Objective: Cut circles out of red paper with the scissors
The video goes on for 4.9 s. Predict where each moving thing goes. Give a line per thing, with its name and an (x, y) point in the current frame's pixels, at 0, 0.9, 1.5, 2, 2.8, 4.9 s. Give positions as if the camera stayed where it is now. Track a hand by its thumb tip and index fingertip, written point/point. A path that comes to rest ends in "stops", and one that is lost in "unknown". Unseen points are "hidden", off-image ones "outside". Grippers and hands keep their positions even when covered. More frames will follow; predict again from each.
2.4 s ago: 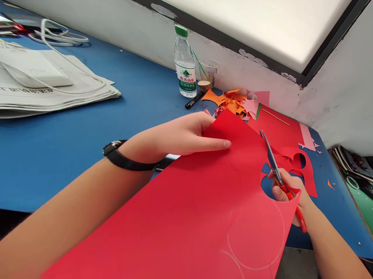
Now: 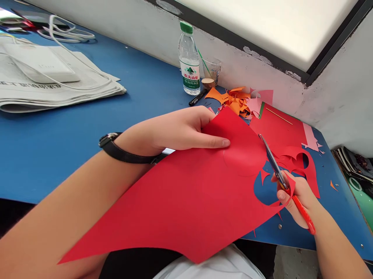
large red paper sheet: (192, 198) (189, 196) (187, 198) (184, 197) (182, 198) (165, 200)
scissors with red and yellow handles: (284, 184) (284, 184) (285, 184) (285, 185) (286, 187) (290, 191)
left hand: (233, 148)/(224, 150) (229, 147)/(216, 152) (231, 152)/(215, 156) (228, 156)/(210, 156) (230, 153)/(212, 157) (227, 155)/(212, 160)
right hand: (272, 191)/(276, 196) (274, 193)/(273, 193) (275, 193)/(272, 191) (275, 194)/(273, 192) (277, 193)/(277, 195) (285, 202)/(281, 195)

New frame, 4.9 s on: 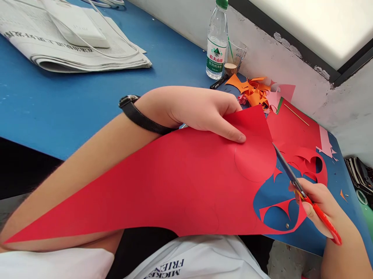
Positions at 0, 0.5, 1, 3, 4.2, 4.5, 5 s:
large red paper sheet: (184, 180) (181, 181) (183, 181) (274, 126) (299, 106) (297, 110) (271, 84)
scissors with red and yellow handles: (303, 195) (309, 192) (311, 196) (342, 179) (364, 181) (352, 177) (334, 175)
left hand: (249, 145)/(231, 148) (248, 147)/(232, 147) (244, 143)/(238, 145) (303, 164)/(293, 158) (299, 152)/(292, 137) (289, 151)/(279, 150) (284, 134)/(273, 135)
right hand: (298, 205)/(291, 197) (314, 209)/(293, 198) (333, 221)/(297, 204) (321, 166)/(326, 165) (338, 163)/(349, 167) (331, 160)/(340, 163) (326, 166)/(317, 161)

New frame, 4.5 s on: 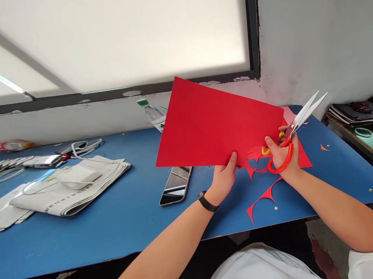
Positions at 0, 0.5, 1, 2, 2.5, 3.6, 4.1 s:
large red paper sheet: (216, 126) (187, 125) (142, 124) (154, 120) (157, 118) (164, 114) (162, 114)
scissors with red and yellow handles: (289, 136) (270, 147) (255, 162) (254, 160) hidden (265, 152) (266, 150)
left hand: (236, 152)/(237, 155) (222, 145)/(223, 148) (201, 138)/(201, 138) (205, 139)/(206, 142) (209, 144)/(209, 145) (210, 146)/(213, 152) (210, 146)/(214, 155)
right hand: (265, 137)/(278, 131) (253, 148)/(260, 144) (238, 174)/(243, 163) (239, 172)/(243, 164) unknown

